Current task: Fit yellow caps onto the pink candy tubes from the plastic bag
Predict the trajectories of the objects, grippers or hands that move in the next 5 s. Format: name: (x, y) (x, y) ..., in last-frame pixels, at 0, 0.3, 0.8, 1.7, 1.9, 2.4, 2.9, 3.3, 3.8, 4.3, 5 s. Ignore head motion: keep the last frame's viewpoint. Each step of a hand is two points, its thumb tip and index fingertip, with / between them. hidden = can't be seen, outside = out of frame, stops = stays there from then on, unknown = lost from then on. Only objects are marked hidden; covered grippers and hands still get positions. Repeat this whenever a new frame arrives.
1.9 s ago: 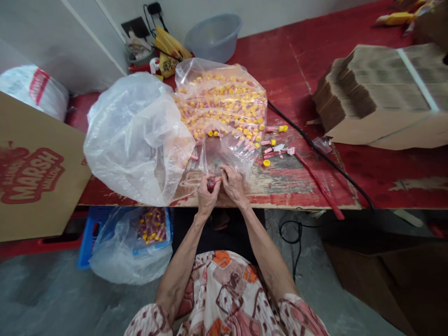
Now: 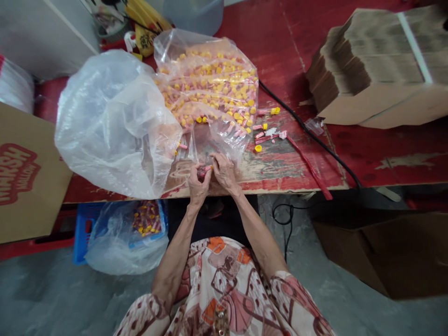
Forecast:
left hand: (210, 169)/(204, 166) (211, 168)/(204, 166) (210, 168)/(204, 165) (211, 168)/(204, 166) (214, 170)/(209, 168) (207, 167)/(205, 166) (207, 165)/(208, 161) (215, 162)/(216, 159) (207, 162)/(209, 158) (207, 167)/(212, 162) (136, 228)/(133, 224)
right hand: (214, 159)/(207, 156) (214, 159)/(206, 157) (214, 158)/(207, 157) (214, 158)/(207, 157) (218, 160)/(209, 158) (217, 160)/(213, 157) (212, 169)/(210, 161) (222, 165)/(221, 154) (224, 162)/(218, 157) (223, 161)/(222, 156) (225, 154)/(226, 144)

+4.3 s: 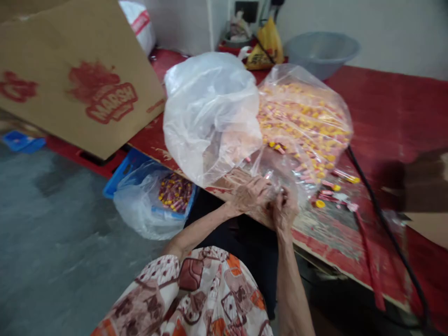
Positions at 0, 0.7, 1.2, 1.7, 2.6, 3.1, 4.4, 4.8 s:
pink candy tube with yellow cap: (267, 178) (267, 178) hidden hidden (286, 171) (280, 181) (276, 182) (275, 182)
left hand: (264, 187)/(270, 186) (171, 197)/(169, 192) (277, 168)/(278, 163) (276, 177)/(280, 175) (265, 175)/(272, 173) (260, 173)/(266, 171) (247, 176)/(253, 171) (219, 152)/(221, 147)
right hand: (281, 192)/(279, 186) (285, 187)/(291, 178) (288, 186)/(284, 180) (288, 185)/(284, 180) (282, 168)/(283, 168) (283, 176)/(280, 182) (278, 179)/(274, 183) (281, 178)/(275, 182)

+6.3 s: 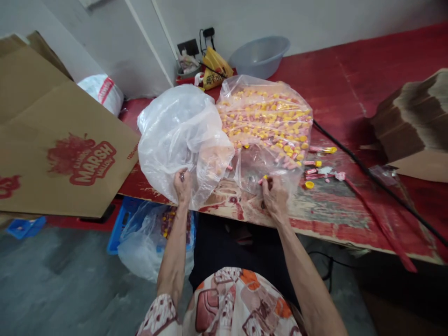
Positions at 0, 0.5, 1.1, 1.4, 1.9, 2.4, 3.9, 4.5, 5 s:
pink candy tube with yellow cap: (263, 179) (247, 181) (247, 183) (250, 182) (255, 178) (200, 205) hidden hidden hidden
clear plastic bag of candy tubes: (265, 129) (265, 129) (265, 129) (265, 129) (265, 129) (265, 129) (265, 137) (254, 123) hidden
left hand: (187, 169)/(187, 168) (241, 178)/(240, 178) (250, 179)/(247, 179) (252, 176)/(248, 175) (256, 181)/(254, 179) (201, 205)/(201, 201) (230, 204)/(235, 203) stops
right hand: (265, 176)/(263, 180) (253, 179)/(249, 184) (270, 184)/(263, 184) (274, 182)/(264, 184) (277, 183)/(267, 189) (272, 185)/(269, 188) (265, 188)/(268, 173) (273, 160)/(286, 152) unknown

